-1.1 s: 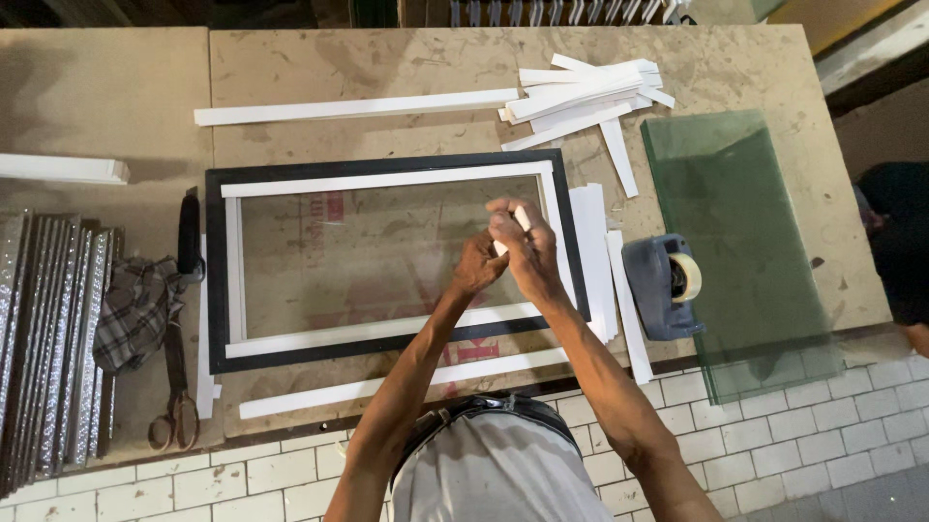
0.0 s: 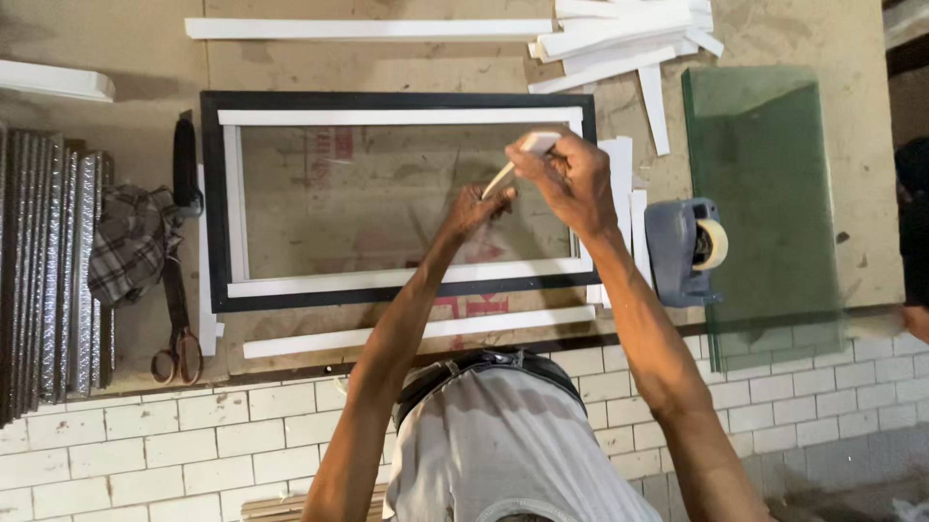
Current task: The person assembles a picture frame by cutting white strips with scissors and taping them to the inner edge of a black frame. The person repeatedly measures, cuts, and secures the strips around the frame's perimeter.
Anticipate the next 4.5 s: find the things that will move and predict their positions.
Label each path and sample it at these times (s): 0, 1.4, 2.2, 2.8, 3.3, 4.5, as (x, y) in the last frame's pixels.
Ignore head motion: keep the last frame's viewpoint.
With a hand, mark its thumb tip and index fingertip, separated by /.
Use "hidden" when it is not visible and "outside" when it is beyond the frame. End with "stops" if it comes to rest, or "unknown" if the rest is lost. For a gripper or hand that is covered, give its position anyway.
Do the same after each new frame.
bunch of white strips: (514, 164) (529, 189) (496, 203) (496, 210) (491, 219) (496, 210)
left hand: (517, 188)/(512, 204) (477, 129)/(479, 119) (475, 137)/(486, 123) (489, 170)/(484, 128) (491, 194)/(491, 136) (476, 161)/(494, 137)
right hand: (515, 159)/(517, 146) (595, 260)/(597, 255) (514, 282)/(520, 282) (512, 279)/(515, 272) (507, 285)/(510, 276) (493, 290)/(512, 281)

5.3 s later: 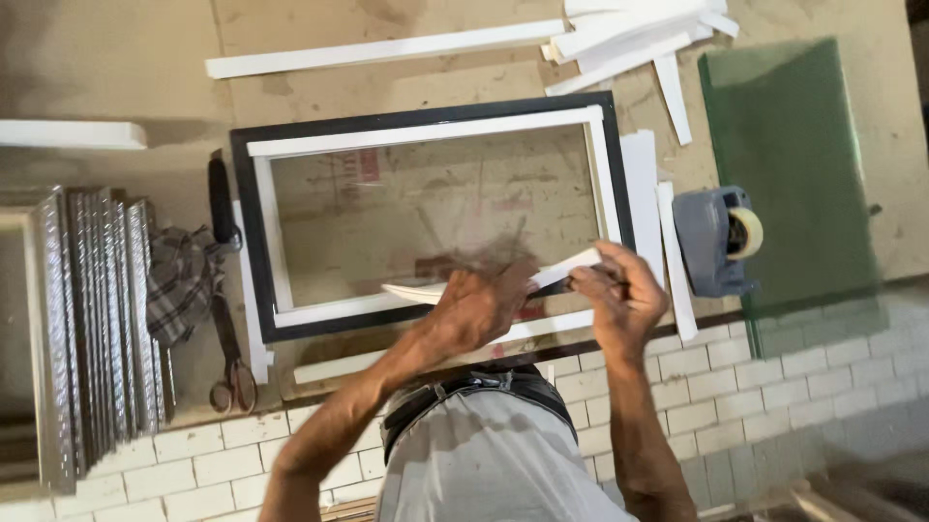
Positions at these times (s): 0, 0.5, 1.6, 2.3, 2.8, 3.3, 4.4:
bunch of white strips: (493, 286) (493, 354) (247, 482) (218, 455) (214, 485) (237, 490) (258, 442)
large metal scissors: (229, 352) (229, 352) (229, 352) (229, 352) (216, 353) (214, 352) (375, 376)
left hand: (527, 291)/(535, 266) (502, 327)/(510, 343) (241, 477)/(259, 472) (213, 449)/(231, 450) (205, 483)/(227, 479) (230, 484)/(247, 489) (283, 420)/(294, 408)
right hand: (580, 270)/(597, 245) (528, 315)/(513, 287) (235, 378)/(251, 369) (268, 359)/(273, 369) (232, 387)/(233, 371) (209, 400)/(210, 380) (383, 441)/(390, 412)

